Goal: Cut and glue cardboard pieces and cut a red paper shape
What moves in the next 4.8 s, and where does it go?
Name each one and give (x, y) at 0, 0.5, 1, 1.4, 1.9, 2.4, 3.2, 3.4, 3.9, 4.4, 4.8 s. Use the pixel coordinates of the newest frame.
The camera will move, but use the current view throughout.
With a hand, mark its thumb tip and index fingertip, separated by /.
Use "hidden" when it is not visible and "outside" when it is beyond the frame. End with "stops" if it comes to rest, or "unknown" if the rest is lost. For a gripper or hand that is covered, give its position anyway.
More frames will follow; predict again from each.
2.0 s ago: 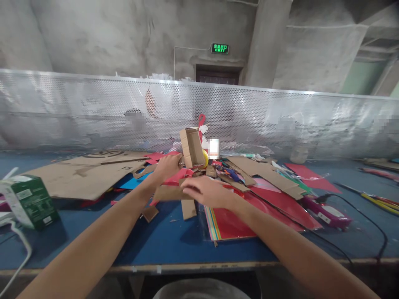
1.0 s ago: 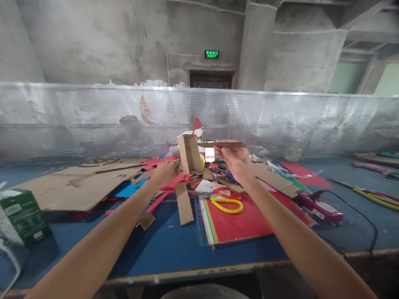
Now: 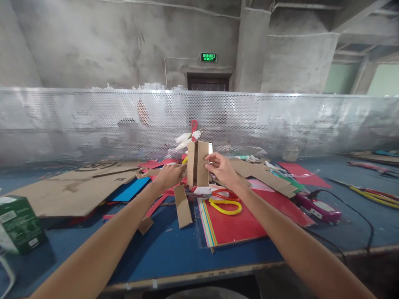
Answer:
folded cardboard box with red end: (194, 163) (194, 163) (195, 163) (196, 162) (198, 162) (198, 164) (203, 163) (203, 163) (202, 162) (198, 161) (198, 162)
wide cardboard strip: (203, 164) (203, 164) (204, 164) (205, 163) (206, 163) (206, 164) (212, 165) (212, 165) (211, 162) (203, 160) (203, 161)
left hand: (183, 172)/(185, 170) (183, 174)/(186, 171) (183, 175)/(187, 171) (183, 177)/(188, 172) (185, 177)/(189, 171) (190, 180)/(188, 175) (184, 173)/(191, 168) (185, 173)/(190, 169) (190, 179)/(190, 172) stops
right hand: (205, 166)/(206, 161) (205, 166)/(206, 162) (205, 167)/(207, 163) (206, 165)/(210, 163) (208, 164)/(213, 162) (208, 164)/(212, 163) (209, 159)/(215, 158) (209, 159)/(214, 159) (214, 155)/(217, 157) (207, 160)/(210, 166) (205, 161)/(210, 169)

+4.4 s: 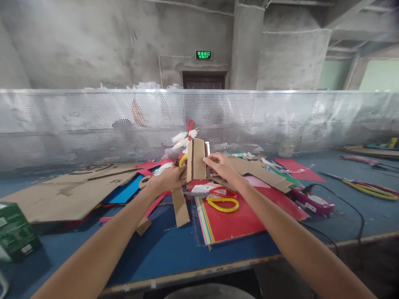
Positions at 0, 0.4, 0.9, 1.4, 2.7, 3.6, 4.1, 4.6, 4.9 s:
folded cardboard box with red end: (194, 160) (194, 161) (194, 161) (195, 162) (196, 161) (191, 150) (175, 158) (164, 164) (165, 164)
left hand: (186, 179)/(185, 175) (186, 179)/(186, 175) (184, 178)/(185, 175) (185, 178)/(185, 174) (183, 170)/(186, 167) (133, 157)/(131, 153) (115, 150)/(115, 147) (146, 148)/(147, 149) (163, 155)/(165, 156)
right hand: (203, 159)/(206, 165) (201, 160)/(207, 168) (202, 160)/(207, 168) (202, 160)/(207, 169) (205, 163)/(209, 163) (199, 155)/(210, 153) unknown

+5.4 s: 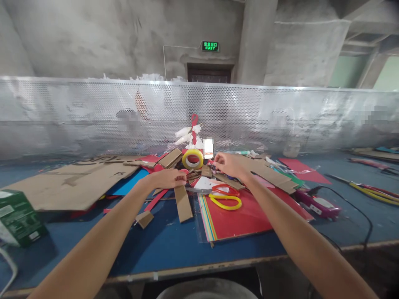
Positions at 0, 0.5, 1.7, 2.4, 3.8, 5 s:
narrow cardboard strip: (183, 202) (186, 183) (206, 174) (211, 171) (201, 160) (200, 179)
left hand: (187, 183)/(185, 185) (185, 161)/(183, 163) (194, 162)/(193, 160) (196, 168)/(199, 152) (189, 165)/(190, 155) (197, 179)/(193, 175)
right hand: (214, 165)/(216, 164) (216, 176)/(219, 174) (202, 164)/(198, 164) (207, 166)/(199, 161) (208, 160)/(210, 155) (205, 170)/(205, 174)

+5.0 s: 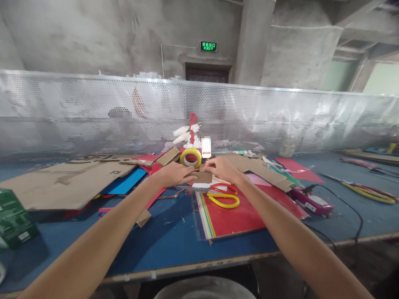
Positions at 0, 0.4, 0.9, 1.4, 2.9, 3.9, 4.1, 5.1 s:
narrow cardboard strip: (198, 177) (195, 162) (197, 160) (195, 158) (195, 161) (208, 158) stops
left hand: (196, 178)/(192, 173) (193, 160)/(191, 164) (194, 157)/(193, 163) (193, 156)/(193, 162) (196, 157)/(196, 168) (199, 172)/(199, 165) (197, 172)/(197, 165) (200, 171)/(195, 167)
right hand: (203, 169)/(204, 172) (211, 171)/(205, 166) (198, 167)/(200, 172) (195, 165)/(198, 172) (195, 168)/(197, 166) (211, 151)/(211, 141) (210, 153)/(211, 140) (205, 156)/(207, 144)

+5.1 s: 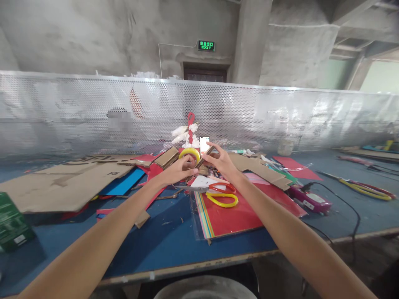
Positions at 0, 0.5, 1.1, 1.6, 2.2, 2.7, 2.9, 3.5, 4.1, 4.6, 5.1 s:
narrow cardboard strip: (203, 159) (198, 160) (198, 159) (190, 153) (194, 159) (188, 151) (194, 157) (203, 158) (203, 150) (193, 154) (201, 158)
left hand: (198, 171)/(193, 167) (197, 165)/(191, 164) (197, 168)/(190, 166) (190, 155)/(185, 156) (189, 160)/(193, 158) (184, 153)/(187, 153) (190, 160)/(188, 160) (198, 173)/(194, 168) (192, 163)/(191, 158) (189, 165)/(188, 155) (190, 170)/(194, 163)
right hand: (203, 155)/(205, 143) (200, 158)/(201, 157) (198, 167)/(199, 172) (205, 174)/(206, 176) (200, 162)/(202, 165) (208, 172)/(202, 171) (204, 166)/(199, 157) (205, 154)/(205, 142) (213, 145)/(216, 136) (201, 172)/(203, 166) (208, 156)/(211, 146)

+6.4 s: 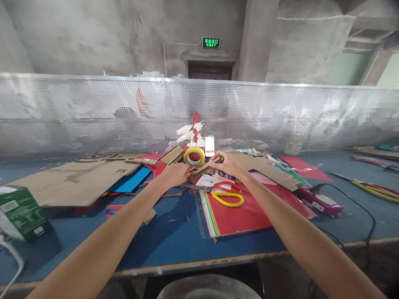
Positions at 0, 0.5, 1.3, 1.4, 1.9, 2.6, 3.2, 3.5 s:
folded cardboard box with red end: (171, 157) (171, 158) (168, 160) (169, 159) (161, 149) (155, 144) (171, 156) (170, 156)
narrow cardboard strip: (203, 168) (207, 176) (203, 176) stops
left hand: (188, 173)/(188, 170) (163, 159)/(165, 158) (148, 159)/(151, 158) (145, 156)/(151, 156) (135, 147)/(141, 146) (129, 151)/(134, 146) (145, 154)/(151, 154) (148, 152)/(154, 154)
right hand: (209, 164)/(213, 161) (208, 169)/(211, 170) (206, 175)/(205, 176) (208, 176)/(206, 176) (208, 178)/(206, 178) (210, 180)/(205, 179) (208, 180)/(202, 176) (208, 181)/(203, 176)

